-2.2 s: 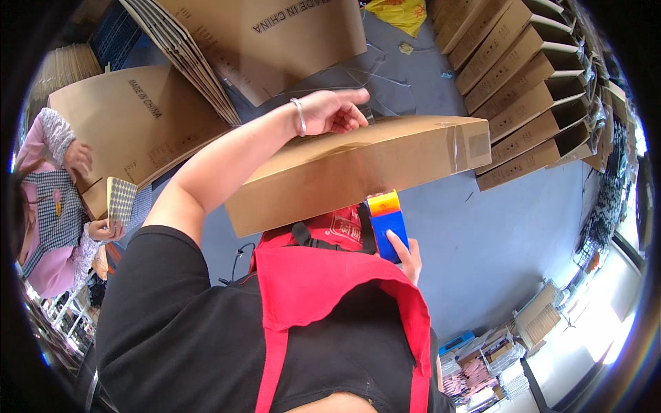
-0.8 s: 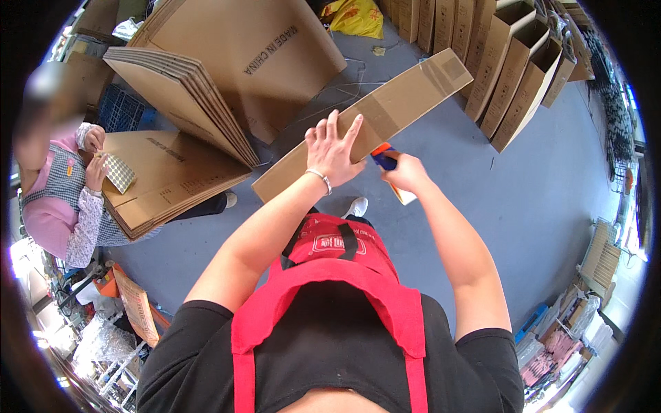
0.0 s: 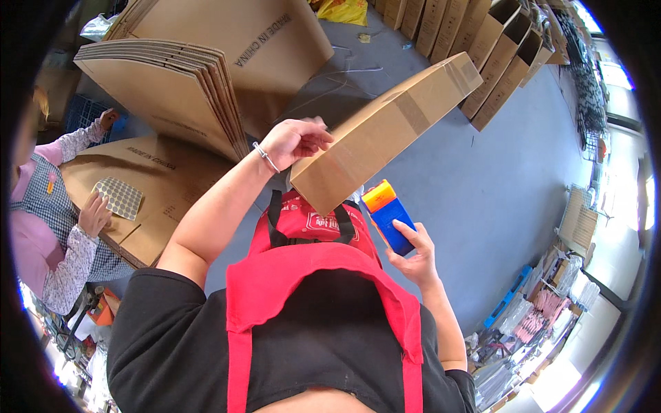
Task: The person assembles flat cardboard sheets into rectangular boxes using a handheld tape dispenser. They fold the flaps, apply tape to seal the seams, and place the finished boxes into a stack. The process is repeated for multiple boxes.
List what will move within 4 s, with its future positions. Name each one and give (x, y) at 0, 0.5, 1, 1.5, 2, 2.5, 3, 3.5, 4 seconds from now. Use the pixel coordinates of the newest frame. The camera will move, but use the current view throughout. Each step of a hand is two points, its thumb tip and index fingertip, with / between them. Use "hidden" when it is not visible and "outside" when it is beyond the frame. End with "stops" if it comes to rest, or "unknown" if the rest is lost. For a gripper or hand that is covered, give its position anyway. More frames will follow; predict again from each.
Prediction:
blue and orange tape dispenser: (389, 217) (382, 214) (381, 199) (375, 204) (420, 155) (369, 144) (347, 150) (352, 135) (428, 82)
brown cardboard box: (387, 129) (389, 140) (392, 124) (405, 138) (401, 131) (376, 112) (350, 147) (346, 127) (371, 113)
left hand: (325, 125)/(330, 139) (341, 146)/(332, 117) (347, 196)/(335, 143) (344, 201)/(355, 152) (349, 146)/(339, 135) (321, 156)/(326, 150) (272, 181)/(276, 176) (288, 153)/(279, 153) (321, 129)/(285, 126)
right hand: (387, 250)/(392, 222) (382, 240)/(385, 213) (385, 224)/(386, 193) (367, 208)/(366, 189) (446, 181)/(423, 154) (405, 153)/(374, 144) (388, 148)/(349, 146) (387, 136)/(348, 131) (424, 105)/(406, 97)

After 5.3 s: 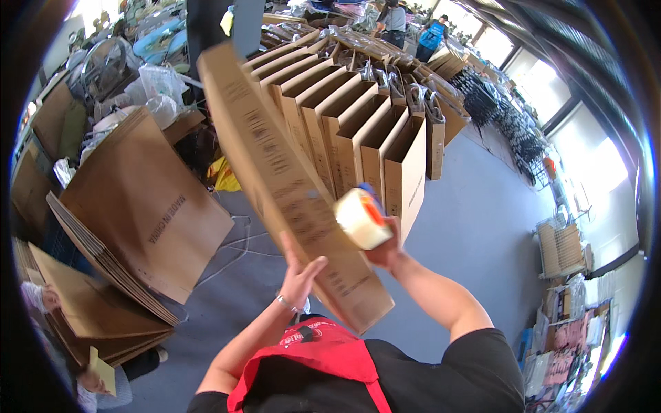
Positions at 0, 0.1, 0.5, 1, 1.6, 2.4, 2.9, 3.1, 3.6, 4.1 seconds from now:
blue and orange tape dispenser: (362, 217) (408, 220) (426, 275) (358, 245) (290, 182) (300, 156) (299, 289) (304, 321) (332, 318) (406, 279)
brown cardboard box: (289, 186) (296, 163) (285, 172) (294, 166) (305, 180) stops
brown cardboard box: (150, 206) (150, 206) (150, 206) (150, 206) (140, 195) (172, 205) (220, 279) (210, 292) (225, 300) (283, 298)
left hand: (316, 258)/(291, 233) (341, 252)/(322, 233) (312, 170)/(287, 176) (268, 121)/(262, 131) (126, 163)/(112, 153) (176, 191)/(170, 188) (224, 294)/(216, 296) (136, 271)/(136, 274) (128, 261)/(131, 258) (152, 296)/(157, 280)
right hand: (385, 216)/(359, 211) (428, 224)/(410, 217) (441, 274)/(430, 269) (367, 253)/(368, 253) (293, 189)/(300, 181) (299, 162)/(300, 156) (296, 314)/(300, 303) (308, 353)/(300, 337) (327, 352)/(325, 338) (403, 285)/(408, 291)

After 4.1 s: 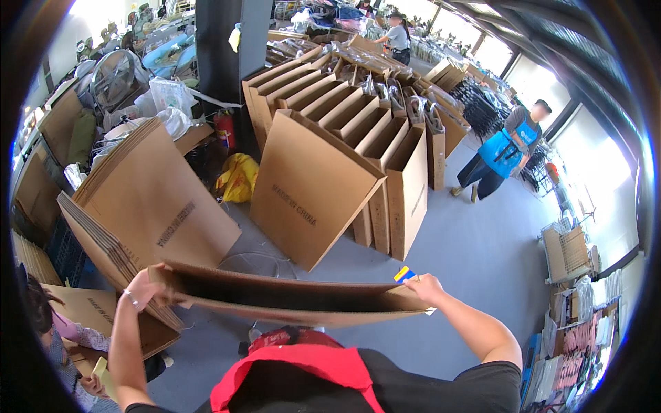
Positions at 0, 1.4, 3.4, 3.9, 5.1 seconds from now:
blue and orange tape dispenser: (407, 277) (412, 307) (327, 268) (341, 292) (349, 317)
brown cardboard box: (289, 294) (305, 316) (275, 321) (270, 306) (291, 317)
left hand: (163, 289)/(169, 274) (273, 332)/(265, 301) (282, 345)/(287, 324) (307, 256)/(324, 269) (316, 270)/(305, 261)
right hand: (405, 282)/(410, 289) (382, 290)/(379, 293) (339, 278)/(337, 257) (348, 314)/(361, 284) (351, 336)/(352, 316)

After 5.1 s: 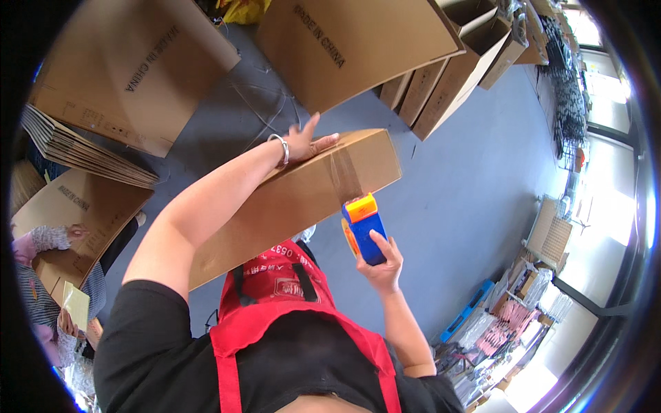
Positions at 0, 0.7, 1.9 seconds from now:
blue and orange tape dispenser: (365, 229) (366, 232) (436, 185)
brown cardboard box: (284, 206) (270, 205) (278, 230)
left hand: (337, 140)/(322, 118) (306, 207)/(325, 154) (383, 175)/(383, 178)
right hand: (359, 255)/(371, 231) (358, 257)/(371, 233) (451, 211)/(443, 187)

